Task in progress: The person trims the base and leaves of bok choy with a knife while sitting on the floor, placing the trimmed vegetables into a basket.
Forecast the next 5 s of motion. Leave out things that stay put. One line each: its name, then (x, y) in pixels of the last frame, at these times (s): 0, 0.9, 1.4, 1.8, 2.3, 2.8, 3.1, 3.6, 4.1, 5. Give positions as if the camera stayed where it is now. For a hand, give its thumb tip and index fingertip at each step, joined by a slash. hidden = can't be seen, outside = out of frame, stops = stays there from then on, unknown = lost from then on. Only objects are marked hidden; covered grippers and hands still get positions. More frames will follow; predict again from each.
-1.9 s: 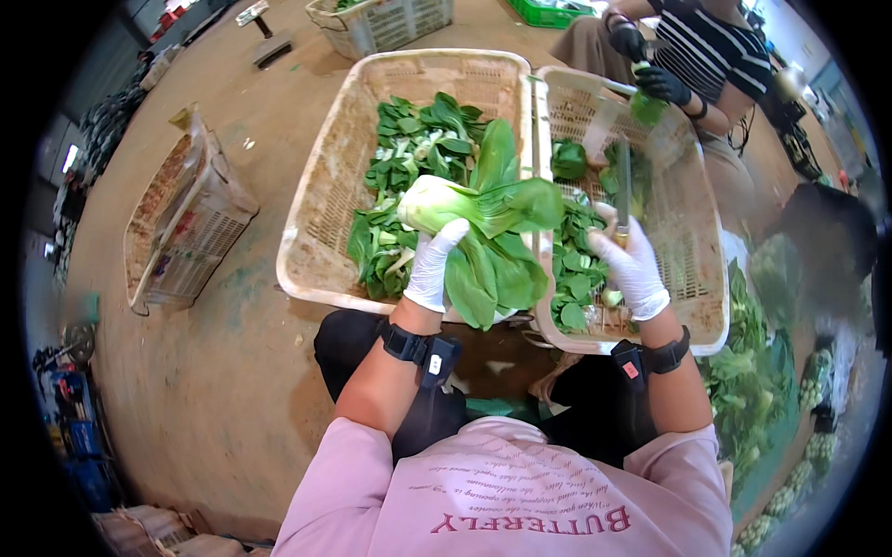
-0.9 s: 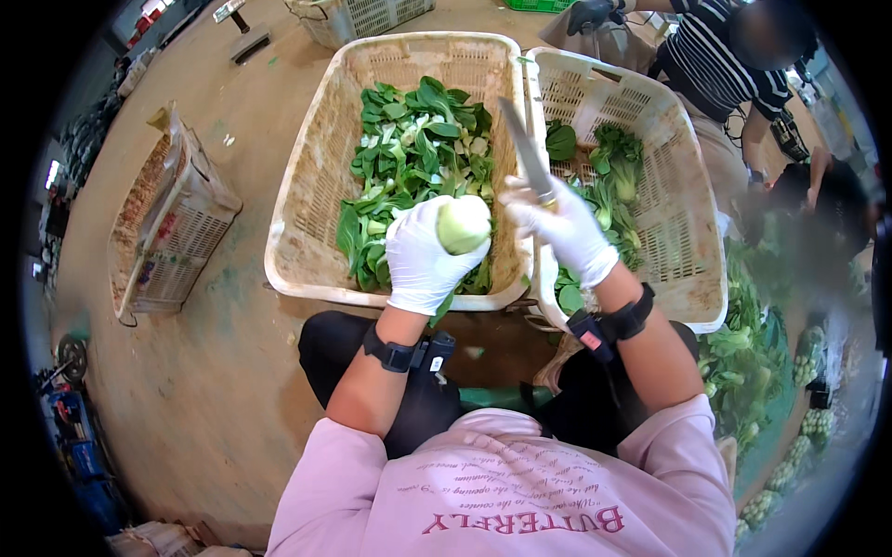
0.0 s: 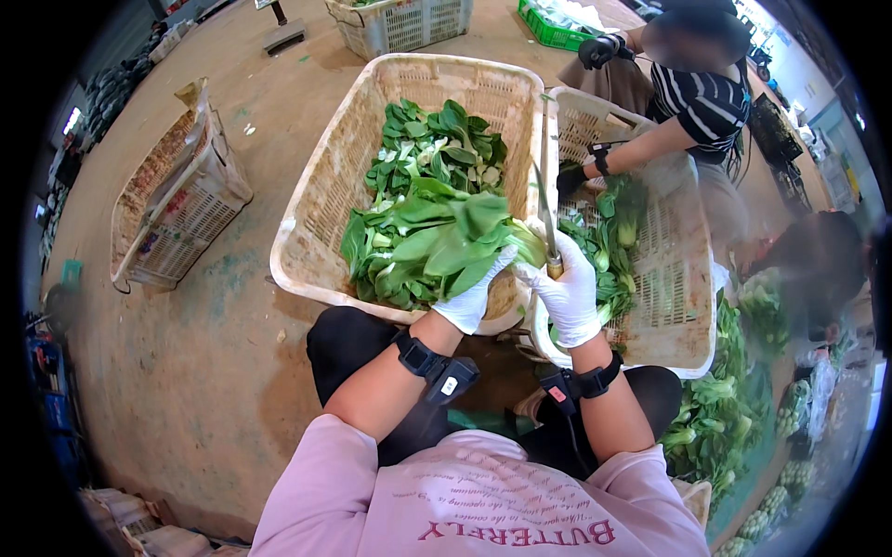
kitchen knife: (546, 223) (537, 227) (589, 218) (571, 250) (588, 231) (545, 254) (547, 241) (495, 220) (523, 215) (535, 241)
large bok choy: (467, 237) (469, 213) (494, 204) (491, 205) (497, 214) (473, 212) (454, 203) (433, 223) (472, 281) (438, 247)
left hand: (509, 250)/(507, 229) (492, 266)/(489, 231) (505, 251)/(501, 250) (440, 212)/(439, 212) (420, 210)/(421, 220) (498, 248)/(500, 238) (471, 237)/(488, 231) (434, 227)/(486, 238) (495, 282)/(476, 238) (479, 272)/(448, 224)
right hand: (523, 263)/(536, 223) (544, 241)/(518, 250) (531, 255)/(563, 214) (526, 266)/(553, 226) (531, 266)/(561, 225) (515, 261)/(533, 225) (522, 244)/(529, 227) (485, 268)/(507, 215) (511, 262)/(515, 232) (551, 263)/(554, 259)

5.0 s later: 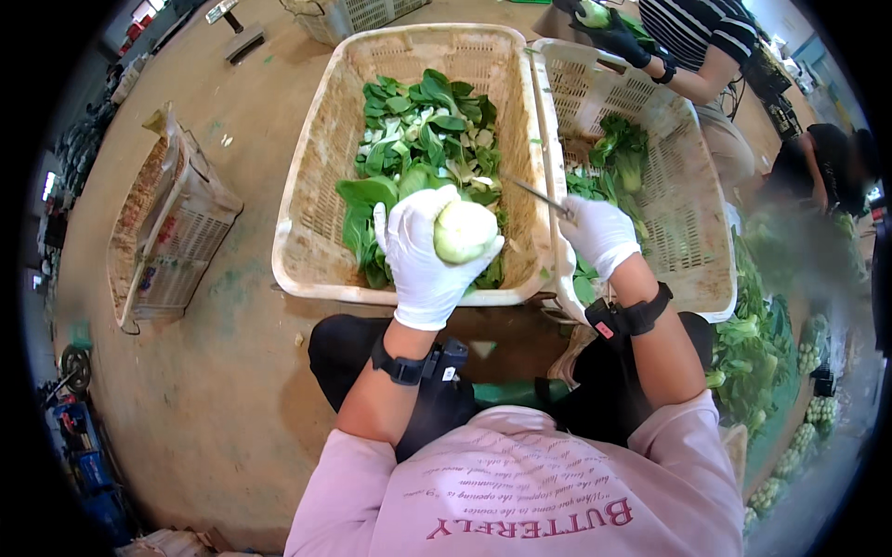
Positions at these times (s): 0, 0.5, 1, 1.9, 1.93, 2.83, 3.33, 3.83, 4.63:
kitchen knife: (544, 199) (579, 168) (553, 184) (780, 334) (773, 318) hidden hidden (656, 239) (481, 235)
large bok choy: (446, 223) (495, 164) (445, 184) hidden hidden hidden hidden hidden hidden
smaller bok choy: hidden hidden (621, 254) (621, 254) (621, 254) (621, 254) (619, 256) (640, 186) (493, 232)
left hand: (494, 241)/(453, 196) (510, 238)/(483, 180) (473, 204)/(482, 193) (487, 196)/(499, 196) (489, 198)/(501, 199) (499, 210)/(503, 210) (496, 219)/(500, 217) (535, 234)/(532, 206) (520, 253)/(491, 209)
right hand: (564, 220)/(567, 216) (534, 224)/(547, 176) (533, 239)/(543, 188) (798, 320)/(788, 310) (789, 298)/(778, 290) (620, 255)/(620, 270) (601, 268)/(607, 279) (646, 197)/(623, 209) (536, 243)/(542, 236)

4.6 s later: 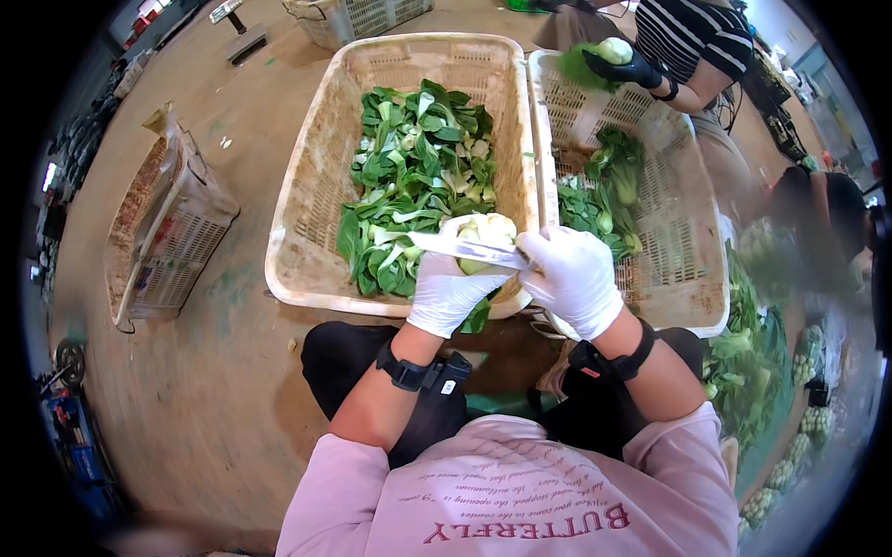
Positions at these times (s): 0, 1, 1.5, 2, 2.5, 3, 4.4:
kitchen knife: (471, 251) (530, 168) (536, 175) (504, 198) (517, 192) (582, 175) (589, 188)
smaller bok choy: (481, 251) (478, 234) (486, 231) (500, 283) (501, 262) (532, 244) (538, 218)
left hand: (510, 269)/(483, 224) (494, 248)/(459, 203) (499, 249)/(464, 192) (486, 241)/(489, 219) (487, 238)/(473, 208) (520, 263)/(490, 201) (485, 251)/(494, 227)
right hand: (526, 260)/(532, 253) (532, 209)/(518, 230) (523, 220)/(526, 215) (497, 262)/(491, 227) (494, 265)/(506, 222) (557, 189)/(551, 193) (584, 196)/(549, 202)

